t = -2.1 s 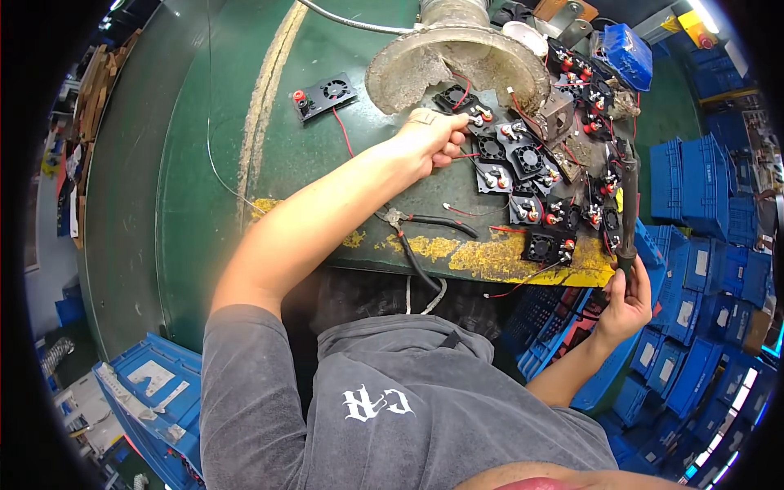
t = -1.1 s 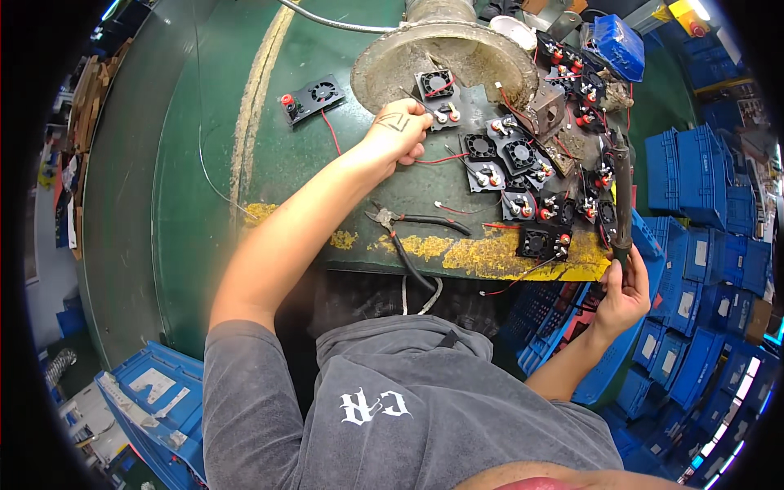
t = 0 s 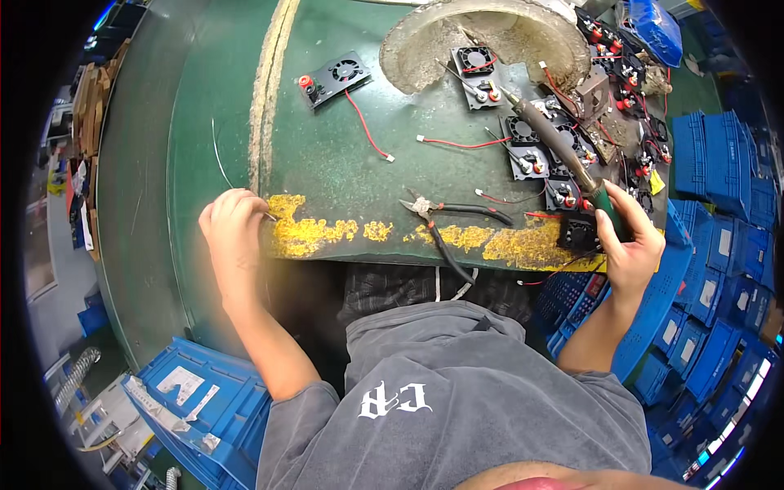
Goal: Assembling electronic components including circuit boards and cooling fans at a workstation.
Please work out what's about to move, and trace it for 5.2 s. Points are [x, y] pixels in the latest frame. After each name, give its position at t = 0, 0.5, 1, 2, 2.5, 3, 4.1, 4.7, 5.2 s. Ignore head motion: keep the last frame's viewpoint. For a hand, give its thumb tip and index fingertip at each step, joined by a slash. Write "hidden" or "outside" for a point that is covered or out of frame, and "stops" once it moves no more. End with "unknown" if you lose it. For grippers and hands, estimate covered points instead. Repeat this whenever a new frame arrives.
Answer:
green-handled soldering iron: [573, 164] [574, 152] [572, 148] [568, 143] stops
long silver solder wire: [224, 175] [300, 127] [313, 111] [313, 122] [313, 122] [314, 122] [317, 121] stops
left hand: [258, 217]/[260, 204] [429, 123]/[441, 107] [445, 104]/[450, 93] [439, 114]/[453, 98] [442, 114]/[456, 97] [445, 115]/[455, 98] stops
right hand: [599, 213]/[609, 185] [601, 194]/[608, 168] [600, 187]/[606, 156] [596, 178]/[601, 150] [597, 176]/[598, 149] [599, 176]/[595, 154] [591, 187]/[599, 156] stops

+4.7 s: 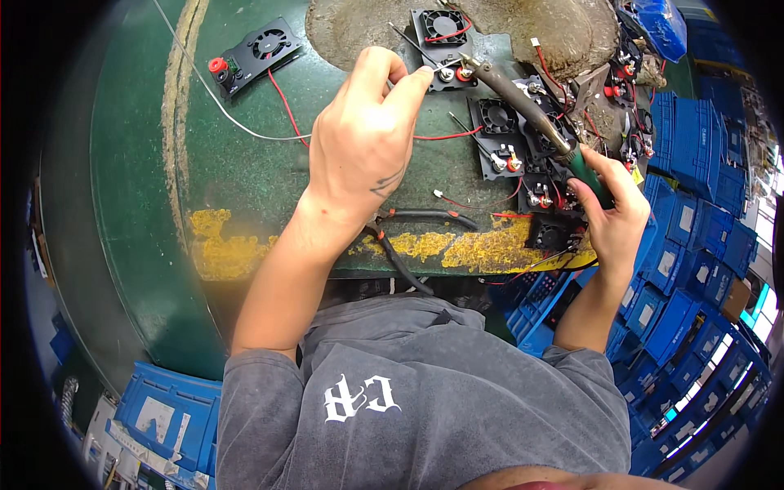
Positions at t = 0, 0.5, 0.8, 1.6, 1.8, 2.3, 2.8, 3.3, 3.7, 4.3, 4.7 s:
green-handled soldering iron: [550, 132] [549, 132] [551, 131] [552, 131] [553, 130] [553, 130] [553, 133] [563, 134] [563, 135] [543, 149] [524, 156]
left hand: [413, 93]/[424, 77] [408, 95]/[417, 80] [406, 96]/[419, 77] [414, 92]/[421, 76] [416, 92]/[423, 76] [396, 81]/[410, 58] [389, 82]/[390, 69] [390, 85]/[397, 70] stops
right hand: [574, 181]/[585, 148] [575, 180]/[585, 149] [576, 179]/[587, 148] [576, 179]/[588, 147] [577, 179]/[588, 147] [577, 177]/[589, 147] [577, 176]/[588, 147] [587, 182]/[597, 149] [594, 188]/[602, 153] [560, 207]/[575, 175] [541, 216]/[555, 183]

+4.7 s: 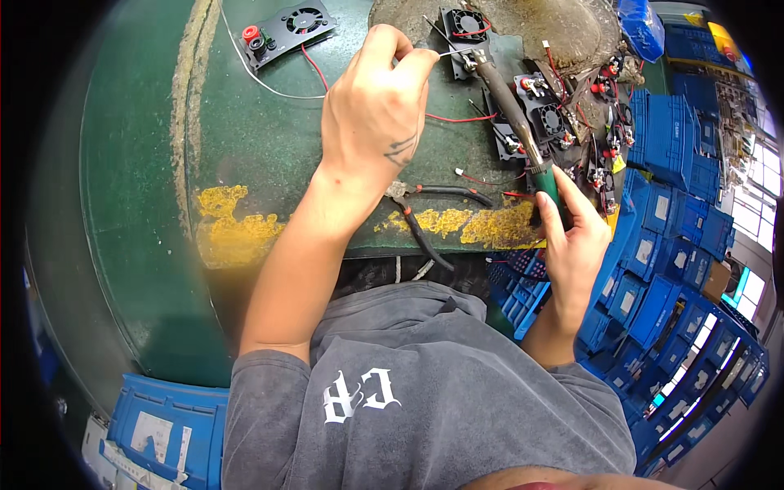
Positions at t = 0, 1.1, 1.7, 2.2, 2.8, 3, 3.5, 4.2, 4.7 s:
green-handled soldering iron: [527, 141] [506, 146] [498, 146] [502, 145] [510, 144] [510, 143] [534, 142] [527, 144] [519, 144]
long silver solder wire: [258, 81] [251, 60] [251, 51] [251, 50] [252, 44] [252, 42] [250, 43] [254, 43] [256, 41]
right hand: [545, 193]/[555, 164] [513, 203]/[526, 172] [504, 203]/[518, 172] [509, 200]/[525, 169] [519, 200]/[535, 166] [523, 200]/[538, 168] [546, 193]/[560, 161] [537, 194]/[553, 160] [532, 199]/[544, 166]

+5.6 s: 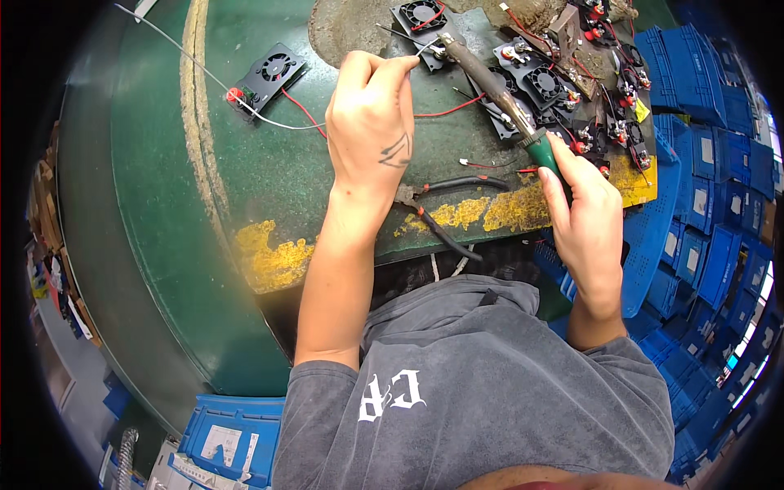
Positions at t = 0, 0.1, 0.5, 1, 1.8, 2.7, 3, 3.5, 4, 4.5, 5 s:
green-handled soldering iron: [519, 119] [520, 118] [528, 117] [556, 129] [630, 155] [631, 106] [620, 96] [581, 70] [575, 73] [606, 79] [605, 76]
long silver solder wire: [245, 107] [246, 105] [236, 110] [239, 101] [269, 104] [216, 220] [217, 207] [211, 197] [210, 204] [215, 204] [215, 178]
left hand: [403, 72]/[412, 61] [404, 73]/[413, 62] [395, 71]/[403, 57] [391, 78]/[389, 61] [362, 88]/[356, 85] [271, 224]/[273, 221] [275, 221]/[278, 212] [269, 215]/[274, 207] [265, 215]/[268, 206] [275, 198]/[275, 189] [346, 152]/[351, 125]
right hand: [546, 171]/[552, 134] [546, 170]/[551, 134] [550, 171]/[555, 133] [582, 187]/[581, 149] [644, 218]/[647, 186] [659, 154]/[662, 119] [649, 141]/[651, 106] [613, 111]/[614, 80] [605, 111]/[606, 79] [643, 131]/[646, 110] [462, 271]/[455, 205]

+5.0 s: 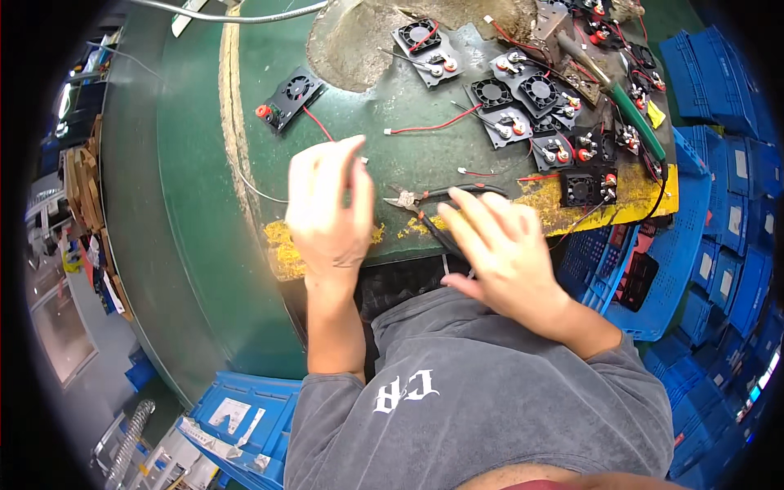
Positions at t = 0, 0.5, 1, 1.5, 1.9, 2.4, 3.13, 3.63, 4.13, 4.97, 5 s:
black fan plate with terminals and red wire: [426, 51] [426, 51] [433, 64] [443, 70] [427, 116] [416, 125] [408, 115] [405, 114] [411, 118] stops
black-handled cutting pliers: [426, 206] [427, 208] [440, 252] [492, 248] [512, 200] [506, 188] [483, 158] [469, 158] [458, 154] [450, 157] [450, 156]
left hand: [352, 164]/[353, 141] [413, 68]/[432, 38] [403, 51]/[438, 34] [420, 83]/[439, 38] [453, 145]/[405, 95] [434, 154]/[403, 108] [421, 141]/[389, 90] [434, 142]/[385, 94] [445, 142]/[385, 105] [448, 141]/[386, 126] [448, 141]/[386, 127]
right hand: [463, 276]/[453, 212] [453, 252]/[449, 186] [460, 295]/[456, 230] [506, 293]/[513, 231] [518, 253]/[538, 188] [513, 244]/[530, 174] [507, 209]/[514, 146] [499, 207]/[497, 145] [492, 203]/[486, 140] [478, 216]/[473, 147] [480, 215]/[473, 146]

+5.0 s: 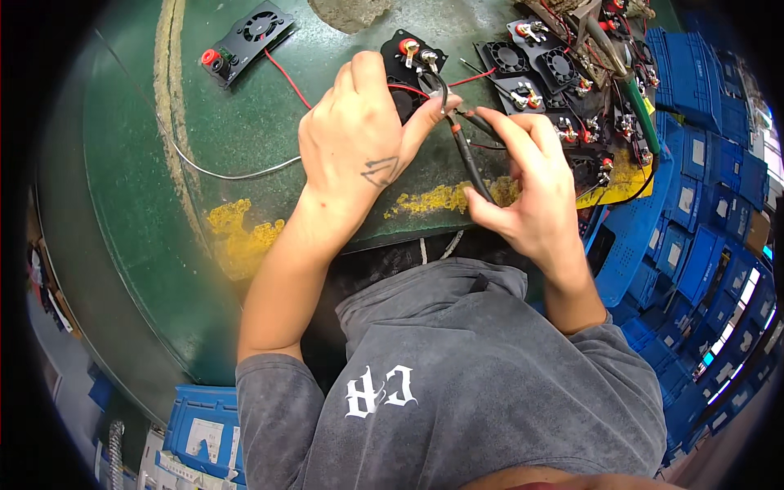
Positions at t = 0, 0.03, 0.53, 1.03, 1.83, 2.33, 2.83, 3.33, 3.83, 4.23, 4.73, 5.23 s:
black fan plate with terminals and red wire: [408, 76] [408, 75] [414, 80] [409, 78] [375, 59] [378, 59] [378, 59] [381, 63] [380, 59] [377, 70] [559, 65] [630, 26]
black-handled cutting pliers: [463, 122] [464, 122] [472, 128] [494, 136] [501, 130] [497, 126] [496, 127] [501, 129] [499, 128] [507, 136] [645, 182] [660, 217]
left hand: [454, 103]/[377, 77] [454, 104]/[376, 78] [456, 102]/[381, 81] [452, 94]/[377, 65] [422, 71]/[347, 46] [426, 74]/[346, 45] [426, 74]/[350, 47] [427, 78]/[351, 49] [425, 74]/[350, 47] [408, 88]/[349, 38] [562, 123]/outside [630, 43]/[616, 3]
right hand: [478, 192]/[483, 114] [480, 191]/[485, 113] [487, 193]/[492, 114] [507, 202]/[520, 120] [516, 189]/[526, 121] [514, 185]/[522, 118] [512, 186]/[513, 120] [521, 187]/[525, 120] [517, 188]/[519, 118] [519, 196]/[528, 128] [630, 233]/[660, 183] [641, 248]/[670, 218]

